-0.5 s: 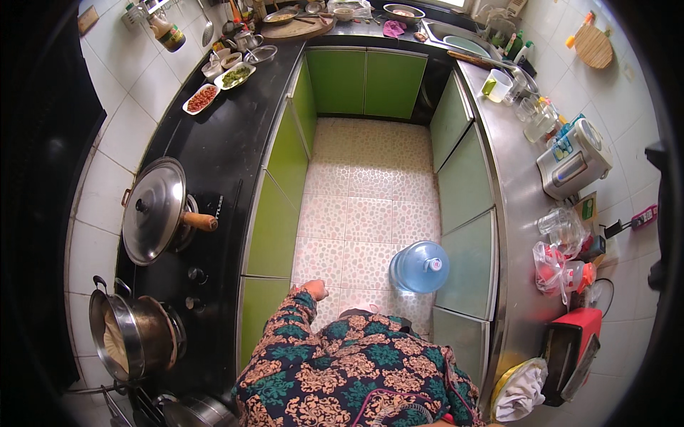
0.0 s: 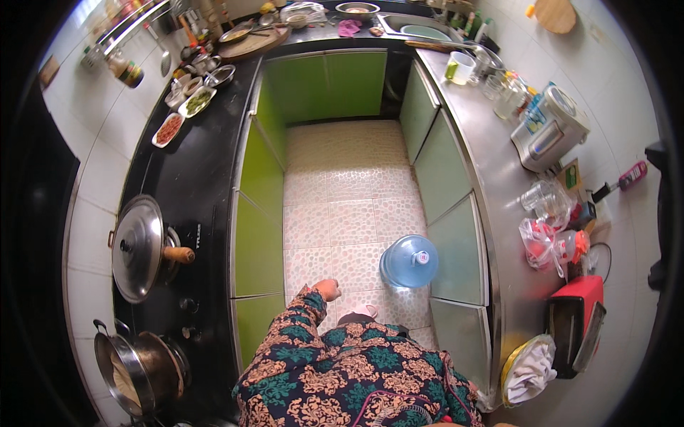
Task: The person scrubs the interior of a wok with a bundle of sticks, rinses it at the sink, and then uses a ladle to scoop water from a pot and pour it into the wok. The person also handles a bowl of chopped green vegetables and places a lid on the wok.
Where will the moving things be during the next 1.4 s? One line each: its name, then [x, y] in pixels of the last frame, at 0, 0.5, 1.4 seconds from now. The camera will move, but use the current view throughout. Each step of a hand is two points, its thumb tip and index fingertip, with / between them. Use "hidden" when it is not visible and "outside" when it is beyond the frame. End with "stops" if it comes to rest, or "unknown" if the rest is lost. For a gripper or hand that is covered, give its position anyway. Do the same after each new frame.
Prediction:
left hand: [340, 294]/[335, 288] [366, 308]/[362, 301] [387, 331]/[383, 324]
right hand: [454, 386]/[455, 383] [434, 416]/[436, 414] outside

